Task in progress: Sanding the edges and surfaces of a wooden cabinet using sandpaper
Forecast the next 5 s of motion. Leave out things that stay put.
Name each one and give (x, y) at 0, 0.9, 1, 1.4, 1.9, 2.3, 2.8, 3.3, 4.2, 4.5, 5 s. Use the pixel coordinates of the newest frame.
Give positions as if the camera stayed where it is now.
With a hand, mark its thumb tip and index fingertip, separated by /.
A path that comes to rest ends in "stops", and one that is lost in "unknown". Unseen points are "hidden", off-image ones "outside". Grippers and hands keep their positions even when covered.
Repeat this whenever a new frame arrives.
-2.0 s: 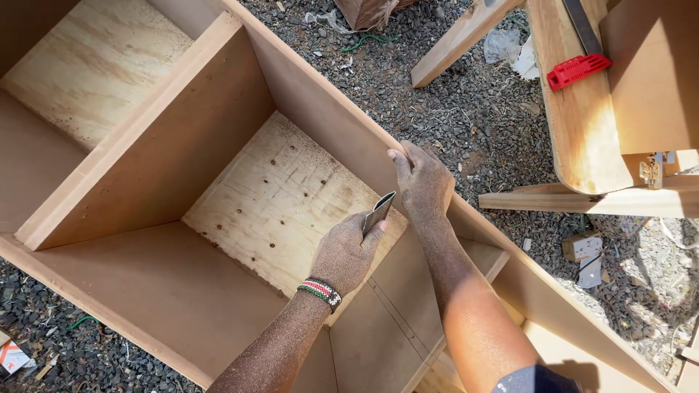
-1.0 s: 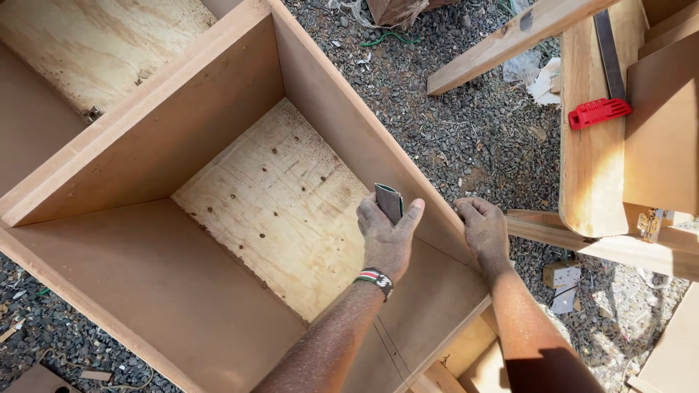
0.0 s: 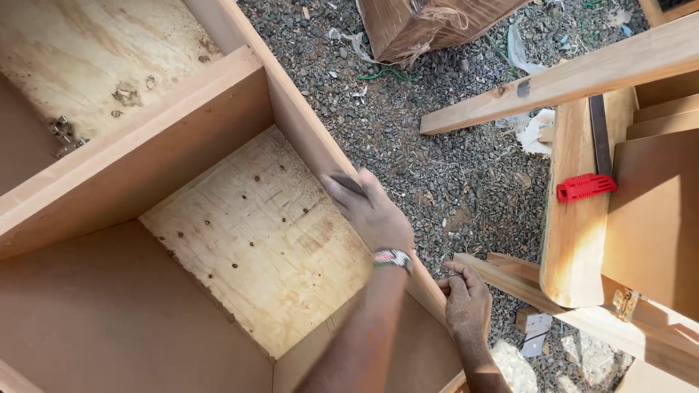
folded piece of sandpaper: (348, 186) (321, 72) (324, 106) (395, 250) (384, 239) (255, 60) (321, 123) (434, 279) outside outside outside
left hand: (361, 173)/(321, 177) (346, 63)/(289, 27) (360, 109)/(332, 55) (421, 269)/(439, 221) (444, 268)/(412, 268) (324, 93)/(298, 94) (359, 137)/(345, 141) (438, 281)/(434, 252) outside (462, 361)/(439, 347) (465, 357)/(438, 332)
right hand: (455, 279)/(442, 265) (453, 277)/(441, 263) (453, 277)/(441, 262) (455, 275)/(442, 261) (455, 277)/(445, 260) (455, 280)/(446, 262) (459, 285)/(452, 264) (474, 279)/(474, 256) outside outside outside

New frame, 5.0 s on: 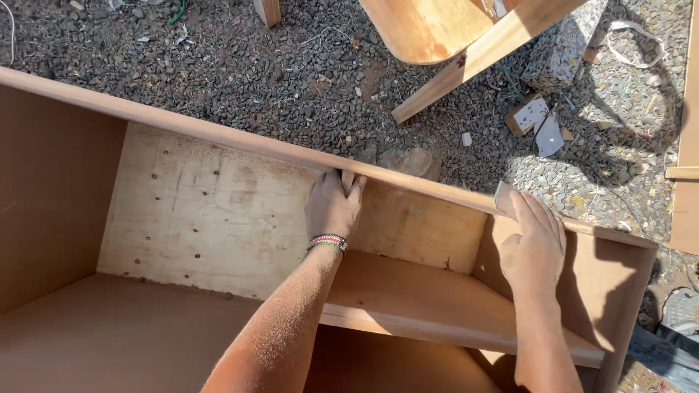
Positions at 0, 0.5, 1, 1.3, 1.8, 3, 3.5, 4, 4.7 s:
folded piece of sandpaper: (510, 202) (421, 174) (311, 149) (463, 183) (479, 194) (268, 141) (298, 152) (321, 164) (481, 198)
left hand: (364, 176)/(341, 175) (365, 182)/(348, 187) (357, 195)/(343, 182) (377, 181)/(343, 186) (377, 183)/(338, 188) (365, 185)/(351, 177) (370, 180)/(338, 181) (357, 191)/(338, 193) (342, 190)/(339, 180)
right hand: (521, 235)/(517, 194) (426, 175)/(423, 171) (313, 147)/(305, 145) (459, 180)/(448, 203) (488, 199)/(478, 198) (276, 152)/(271, 125) (290, 154)/(304, 144) (317, 180)/(323, 158) (458, 207)/(488, 171)

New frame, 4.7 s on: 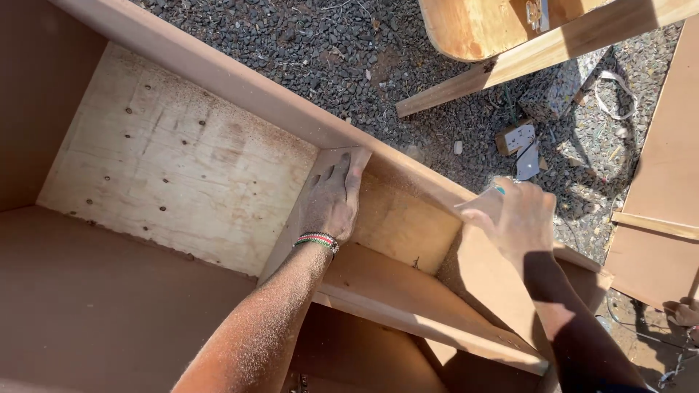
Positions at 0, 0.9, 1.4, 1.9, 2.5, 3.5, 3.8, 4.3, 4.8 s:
folded piece of sandpaper: (487, 204) (469, 186) (516, 227) (513, 227) (565, 246) (408, 171) (534, 236) (425, 151) (324, 128)
left hand: (360, 170)/(353, 159) (349, 168)/(350, 172) (358, 185)/(353, 144) (354, 190)/(355, 148) (348, 207)/(374, 157) (350, 191)/(344, 156) (352, 190)/(346, 155) (355, 189)/(348, 156) (342, 201)/(336, 184)
right hand: (465, 209)/(497, 180) (445, 199)/(482, 154) (496, 230)/(538, 203) (494, 225)/(523, 210) (559, 242)/(584, 259) (383, 206)/(382, 148) (510, 250)/(529, 213) (419, 143)/(425, 142) (332, 119)/(328, 113)

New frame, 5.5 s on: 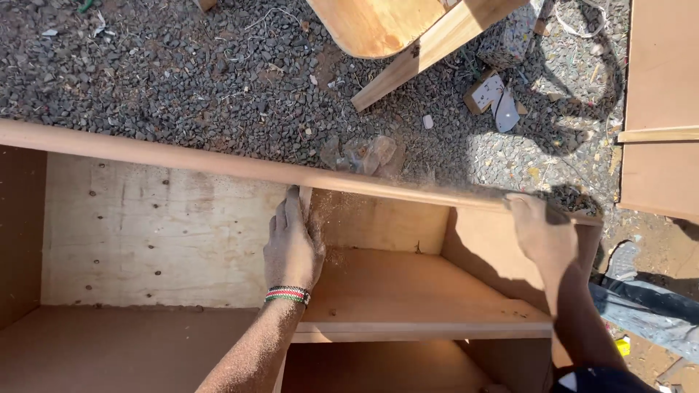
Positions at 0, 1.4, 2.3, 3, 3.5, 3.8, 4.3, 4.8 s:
folded piece of sandpaper: (518, 201) (450, 195) (443, 190) (402, 167) (418, 186) (390, 156) (338, 162) (351, 180)
left hand: (313, 215)/(292, 188) (310, 215)/(296, 181) (302, 222)/(299, 183) (296, 210)/(290, 201) (297, 202)/(296, 207) (292, 202)/(295, 206) (283, 202)/(293, 208) (311, 210)/(288, 191)
right hand: (521, 197)/(512, 202) (447, 194)/(458, 159) (399, 210)/(394, 183) (352, 192)/(348, 151) (405, 200)/(408, 162) (334, 184)/(315, 144) (323, 151)/(342, 155) (354, 164)/(362, 158)

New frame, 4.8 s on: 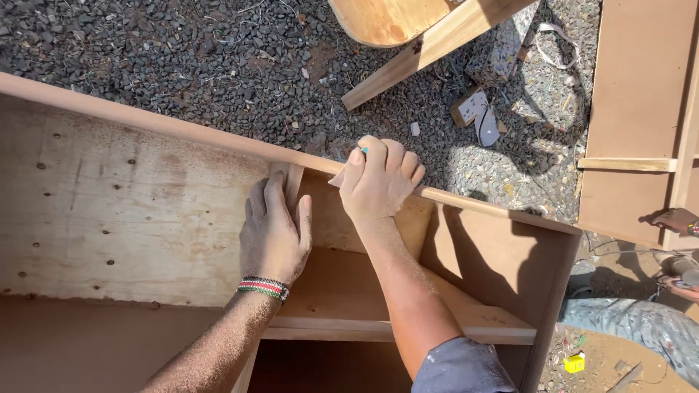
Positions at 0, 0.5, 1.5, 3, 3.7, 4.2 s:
folded piece of sandpaper: (349, 169) (280, 161) (334, 169) (398, 187) (523, 213) (504, 212)
left hand: (304, 199)/(280, 177) (306, 211)/(313, 178) (292, 204)/(287, 177) (424, 134)/(395, 141) (421, 159)/(401, 161) (398, 157)/(391, 166)
right hand: (355, 152)/(362, 148) (271, 129)/(270, 132) (332, 167)/(347, 138) (451, 195)/(438, 205) (518, 211)/(532, 193) (522, 212)/(514, 218)

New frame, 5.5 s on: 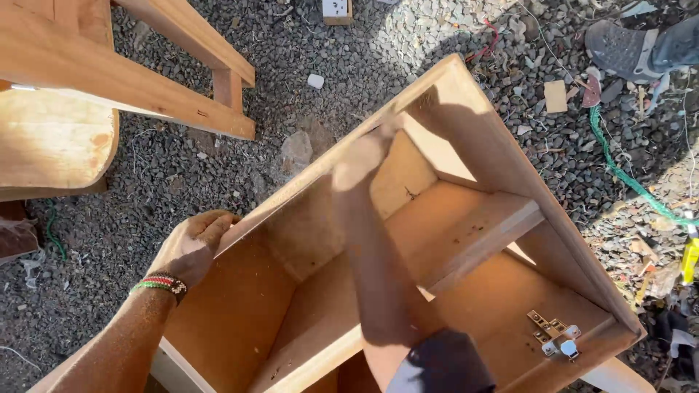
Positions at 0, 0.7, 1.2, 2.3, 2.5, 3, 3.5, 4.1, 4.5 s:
folded piece of sandpaper: (387, 128) (406, 107) (313, 176) (435, 72) (409, 102) (403, 113) (362, 140) (363, 121) (324, 167)
left hand: (233, 214)/(240, 218) (292, 168)/(305, 172) (284, 177)/(308, 173) (287, 173)/(306, 174) (286, 174)/(304, 177) (289, 171)/(305, 178) (265, 155)/(293, 162) (277, 154)/(292, 161) (274, 149)/(286, 154)
right hand: (360, 153)/(346, 149) (413, 101)/(409, 93) (342, 156)/(343, 153) (381, 100)/(395, 132) (393, 64)/(385, 124) (384, 92)/(406, 114) (335, 123)/(381, 130) (367, 127)/(358, 102) (338, 183)/(330, 183)

